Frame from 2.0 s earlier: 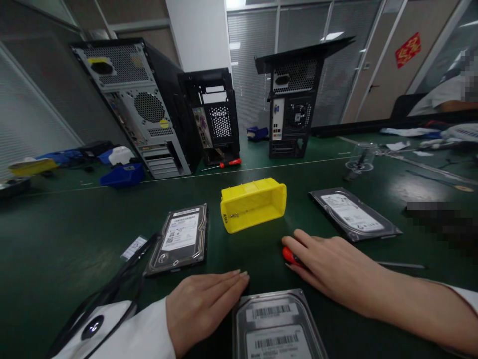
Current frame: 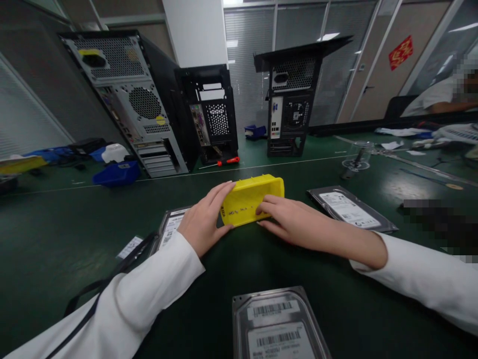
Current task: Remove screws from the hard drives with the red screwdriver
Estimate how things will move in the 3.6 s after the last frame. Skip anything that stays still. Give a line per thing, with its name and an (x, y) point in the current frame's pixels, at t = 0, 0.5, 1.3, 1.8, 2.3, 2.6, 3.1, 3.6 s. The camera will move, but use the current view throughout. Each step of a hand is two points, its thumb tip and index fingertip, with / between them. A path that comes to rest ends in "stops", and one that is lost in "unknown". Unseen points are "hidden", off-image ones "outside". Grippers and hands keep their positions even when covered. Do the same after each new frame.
left hand: (230, 224)/(235, 184) (232, 224)/(237, 191) (232, 224)/(239, 189) (232, 225)/(239, 189) (232, 225)/(240, 189) (233, 230)/(236, 185) (219, 290)/(230, 274) (230, 310)/(231, 294)
right hand: (261, 226)/(258, 216) (236, 221)/(235, 211) (235, 223)/(234, 213) (234, 223)/(233, 213) (234, 224)/(233, 215) (239, 222)/(237, 213) (250, 284)/(242, 283) (245, 304)/(236, 295)

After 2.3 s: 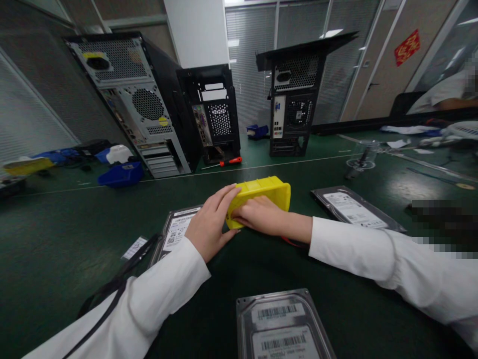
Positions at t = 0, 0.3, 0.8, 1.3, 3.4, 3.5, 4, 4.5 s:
red and black screwdriver: (297, 243) (297, 243) (297, 243) (297, 243) (297, 243) (297, 243) (316, 238) (368, 70)
silver hard drive with barcode labels: (282, 333) (282, 333) (282, 333) (282, 333) (309, 306) (307, 304) (306, 295) (303, 289)
left hand: (235, 226)/(243, 191) (236, 232)/(240, 186) (224, 293)/(234, 277) (234, 313)/(235, 297) (267, 272)/(271, 275) (267, 270)/(271, 274) (267, 267)/(273, 273) (262, 268)/(266, 264)
right hand: (237, 226)/(236, 216) (242, 223)/(240, 214) (255, 287)/(246, 286) (250, 308)/(240, 298) (347, 271)/(323, 225) (337, 247)/(317, 216) (328, 248)/(301, 230) (349, 118)/(335, 86)

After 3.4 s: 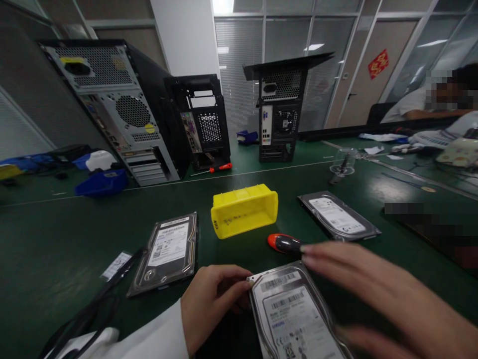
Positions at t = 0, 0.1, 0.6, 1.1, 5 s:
red and black screwdriver: (297, 246) (297, 246) (300, 246) (334, 116) (284, 169)
silver hard drive with barcode labels: (295, 314) (293, 312) (290, 300) (288, 293) hidden
left hand: (255, 284)/(259, 285) (254, 281)/(259, 285) (255, 278)/(260, 283) (250, 280)/(255, 274) unknown
right hand: (327, 278)/(304, 235) (318, 254)/(301, 224) (312, 254)/(287, 238) (317, 144)/(305, 116) unknown

